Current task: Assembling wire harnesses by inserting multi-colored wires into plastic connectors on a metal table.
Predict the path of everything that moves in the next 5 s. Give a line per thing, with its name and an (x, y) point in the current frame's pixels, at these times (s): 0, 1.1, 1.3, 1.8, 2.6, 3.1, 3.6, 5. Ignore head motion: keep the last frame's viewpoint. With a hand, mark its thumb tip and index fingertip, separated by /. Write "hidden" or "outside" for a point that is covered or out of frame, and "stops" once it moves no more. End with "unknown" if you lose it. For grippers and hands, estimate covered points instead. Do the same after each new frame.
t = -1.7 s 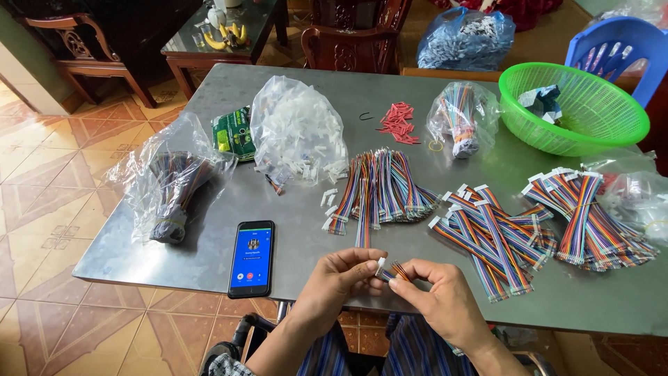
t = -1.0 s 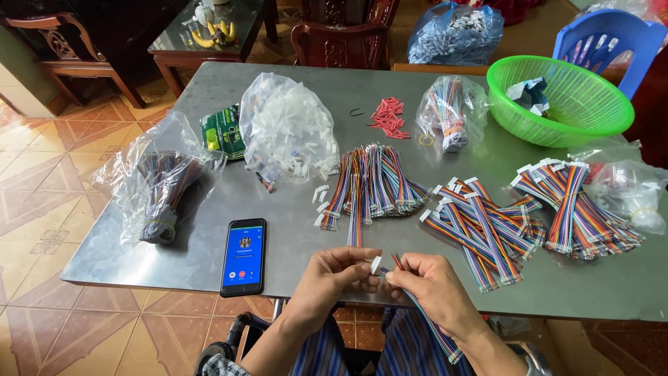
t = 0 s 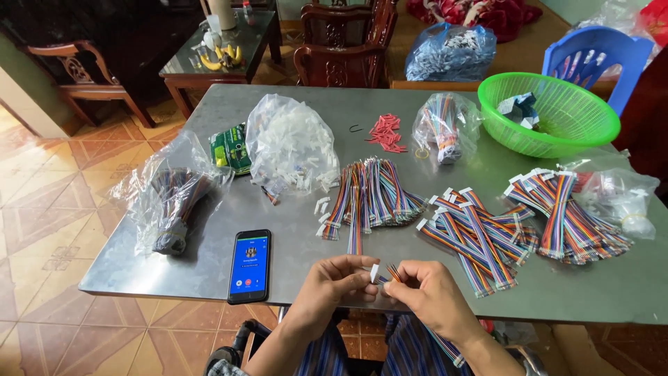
rainbow ribbon cable: (426, 322) (396, 309) (395, 309) (393, 310) (393, 317) (403, 340) (403, 345) (385, 288)
white plastic connector: (374, 273) (377, 293) (376, 294) (375, 294) (382, 294) (379, 295) (378, 296) (383, 230)
left hand: (369, 277)/(377, 264) (375, 298)/(380, 288) (373, 296)/(380, 288) (371, 295)/(377, 288) (379, 293)/(376, 309) (373, 292)/(369, 310) (373, 290)/(369, 311) (391, 334)/(383, 348)
right hand: (387, 285)/(403, 299) (387, 299)/(392, 318) (385, 301)/(389, 318) (382, 303)/(381, 318) (388, 305)/(388, 315) (386, 302)/(381, 311) (382, 308)/(379, 321) (383, 327)/(378, 326)

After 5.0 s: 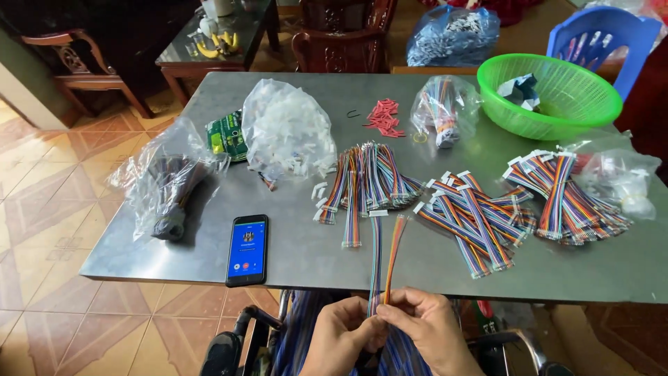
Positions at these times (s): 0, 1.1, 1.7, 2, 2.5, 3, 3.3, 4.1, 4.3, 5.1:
rainbow ribbon cable: (380, 269) (406, 306) (378, 347) (379, 345) (397, 341) (415, 337) (402, 336) stops
white plastic connector: (378, 213) (385, 256) hidden hidden hidden (366, 295) (370, 295) stops
left hand: (386, 314)/(378, 327) (411, 346)/(403, 297) (379, 299)/(369, 308) (373, 295)/(365, 306) (379, 296)/(372, 303) (368, 296)/(371, 288) (367, 293)/(373, 289) (370, 294)/(376, 291) (377, 301)/(377, 292) (376, 297)/(375, 287)
right hand: (377, 307)/(373, 307) (407, 277)/(403, 282) (369, 314)/(374, 328) (373, 315)/(377, 327) (383, 299)/(383, 312) (402, 286)/(395, 291) (387, 301)/(384, 311) stops

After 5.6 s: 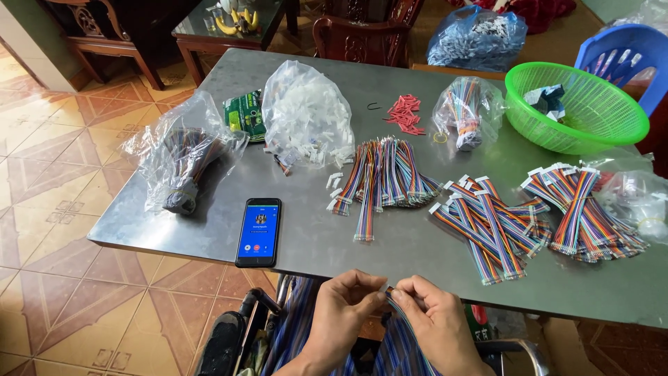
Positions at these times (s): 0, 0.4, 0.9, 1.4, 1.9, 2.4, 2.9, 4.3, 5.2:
rainbow ribbon cable: (413, 334) (412, 323) (405, 319) (449, 281) (495, 228) stops
white plastic connector: (387, 290) (387, 289) (372, 277) (427, 245) hidden hidden hidden hidden hidden
rainbow ribbon cable: (365, 204) (365, 204) (365, 204) (373, 200) (373, 223) (393, 256) (403, 263) (427, 317) (419, 333)
left hand: (386, 293)/(386, 286) (385, 290)/(388, 282) (371, 271)/(367, 268) (360, 220)/(353, 231) (377, 269)/(372, 270) (389, 297)/(385, 304) (391, 301)/(389, 308) (392, 336)/(393, 331) (409, 300)/(402, 305)
right hand: (394, 294)/(395, 305) (392, 307)/(389, 312) (418, 337)/(422, 345) (463, 304)/(460, 314) (424, 272)/(419, 271) (386, 292)/(384, 302) (386, 293)/(384, 292) (418, 287)/(418, 287) (400, 309)/(420, 327)

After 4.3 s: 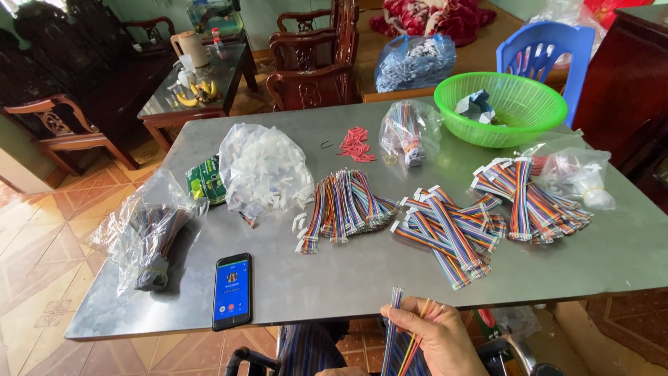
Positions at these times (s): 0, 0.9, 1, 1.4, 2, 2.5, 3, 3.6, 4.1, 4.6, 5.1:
rainbow ribbon cable: (401, 339) (394, 358) (393, 346) (391, 323) (402, 316) (409, 323) (395, 345) (392, 346) (393, 347) (393, 345) (376, 335)
white plastic connector: (300, 245) (300, 245) (300, 245) (300, 245) (298, 247) (346, 292) (356, 310) (357, 316) stops
left hand: (371, 368)/(373, 361) (379, 327)/(374, 333) (374, 320)/(369, 328) (377, 303)/(374, 306) (310, 248)/(295, 245) (345, 294)/(350, 292) (348, 309)/(357, 302) (350, 313)/(359, 307) (351, 323)/(359, 307) (357, 328)/(361, 311) (356, 323)/(361, 310)
right hand: (388, 310)/(388, 310) (374, 337)/(395, 351) (374, 336)/(379, 346) (379, 310)/(387, 324) (391, 305)/(393, 320) (386, 309)/(399, 323) (371, 325)/(391, 337) (373, 327)/(384, 340) (375, 327)/(385, 344) (376, 332)/(386, 345) (372, 322)/(391, 337)

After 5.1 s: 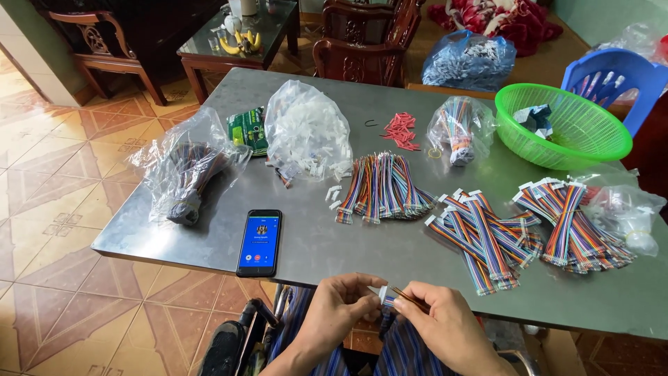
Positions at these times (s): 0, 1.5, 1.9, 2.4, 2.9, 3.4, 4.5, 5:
rainbow ribbon cable: (402, 313) (397, 312) (398, 313) (395, 311) (391, 311) (399, 281) (417, 322) (409, 352)
white plastic connector: (383, 295) (380, 286) (381, 286) (381, 283) (387, 282) (403, 225) (431, 274) hidden
left hand: (383, 297)/(388, 287) (379, 285)/(373, 301) (380, 284)/(372, 302) (378, 281)/(369, 298) (378, 283)/(373, 301) (405, 330)/(400, 344) (411, 359)/(410, 334) (407, 309)/(397, 312)
right hand: (396, 301)/(412, 319) (385, 299)/(378, 307) (386, 295)/(382, 310) (383, 294)/(378, 304) (384, 295)/(376, 302) (405, 304)/(399, 305) (431, 285)/(423, 285) (394, 318)/(397, 332)

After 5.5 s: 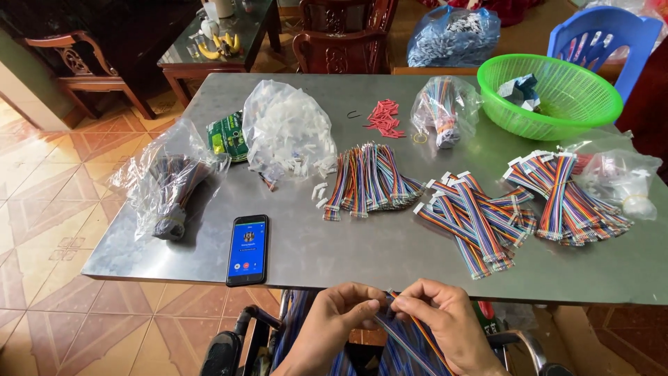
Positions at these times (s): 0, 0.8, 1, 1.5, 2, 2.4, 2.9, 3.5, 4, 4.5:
rainbow ribbon cable: (414, 339) (406, 342) (406, 343) (407, 343) (406, 338) (403, 334) (395, 315) (396, 326) (429, 264) (476, 221)
white plastic connector: hidden (375, 302) (376, 301) (379, 300) (375, 294) (378, 295) (374, 294) (368, 298) (384, 232) hidden
left hand: (378, 301)/(383, 296) (372, 296)/(378, 293) (372, 296)/(378, 292) (381, 309)/(382, 292) (377, 302)/(378, 286) (380, 302)/(380, 289) (371, 286)/(370, 305) (366, 283)/(363, 305) (361, 255)/(357, 253) (336, 198)/(344, 184)
right hand: (397, 299)/(397, 310) (387, 309)/(387, 318) (388, 308)/(387, 318) (391, 305)/(394, 320) (386, 304)/(385, 311) (387, 300)/(388, 312) (379, 307)/(378, 309) (378, 307)/(391, 324) (438, 276)/(442, 282) (435, 280)/(436, 274)

